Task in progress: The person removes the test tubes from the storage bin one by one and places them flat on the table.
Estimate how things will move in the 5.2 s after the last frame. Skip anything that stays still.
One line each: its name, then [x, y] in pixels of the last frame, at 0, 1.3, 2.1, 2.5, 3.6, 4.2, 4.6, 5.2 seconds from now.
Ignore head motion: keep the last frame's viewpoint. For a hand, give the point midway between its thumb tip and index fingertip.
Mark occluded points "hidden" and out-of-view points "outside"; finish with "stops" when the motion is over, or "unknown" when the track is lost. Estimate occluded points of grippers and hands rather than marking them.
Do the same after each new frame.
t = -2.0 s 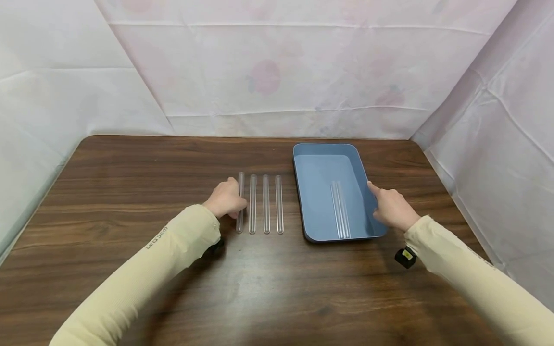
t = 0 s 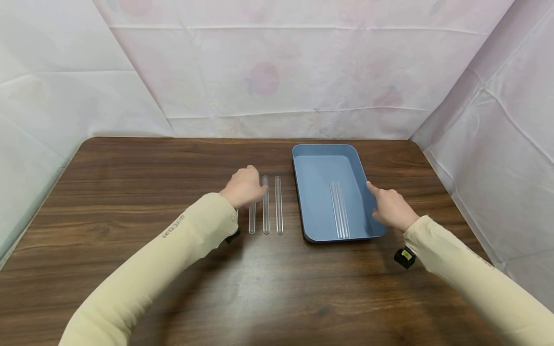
clear glass test tube: [337, 210] [337, 210] [337, 210] [337, 210] [332, 211] [327, 205] [320, 201] [306, 197]
left hand: [252, 182] [308, 190] [326, 199] [331, 204] [327, 198] [325, 204] [316, 192] [300, 182]

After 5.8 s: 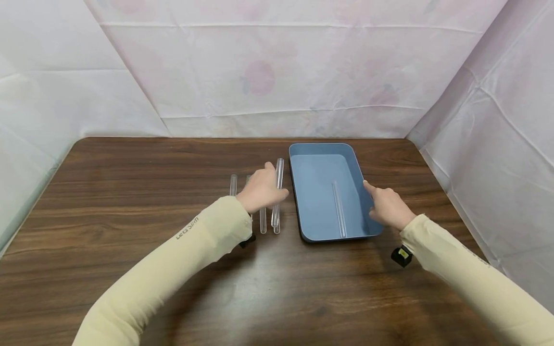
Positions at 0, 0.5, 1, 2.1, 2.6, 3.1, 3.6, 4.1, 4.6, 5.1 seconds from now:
clear glass test tube: [277, 193] [263, 192] [246, 193] [221, 198] [216, 202] stops
left hand: [267, 175] [254, 178] [234, 176] [207, 188] [205, 196] [204, 201] [203, 193] [208, 185] [233, 183] [267, 181]

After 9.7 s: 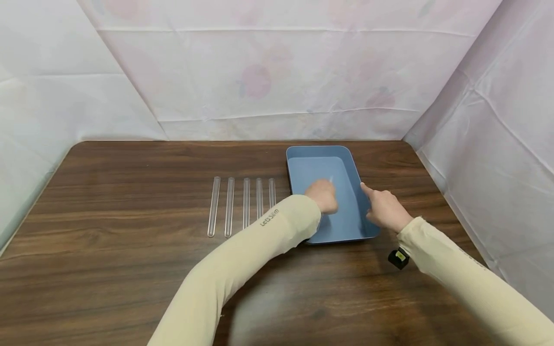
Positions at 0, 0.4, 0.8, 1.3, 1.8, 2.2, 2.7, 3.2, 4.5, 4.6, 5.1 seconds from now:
clear glass test tube: [324, 205] [317, 200] [310, 201] [298, 200] [270, 202] [257, 202] [237, 201] [222, 200] [198, 202] stops
left hand: [323, 205] [315, 198] [305, 193] [291, 197] [264, 197] [249, 198] [231, 200] [215, 198] [186, 203] stops

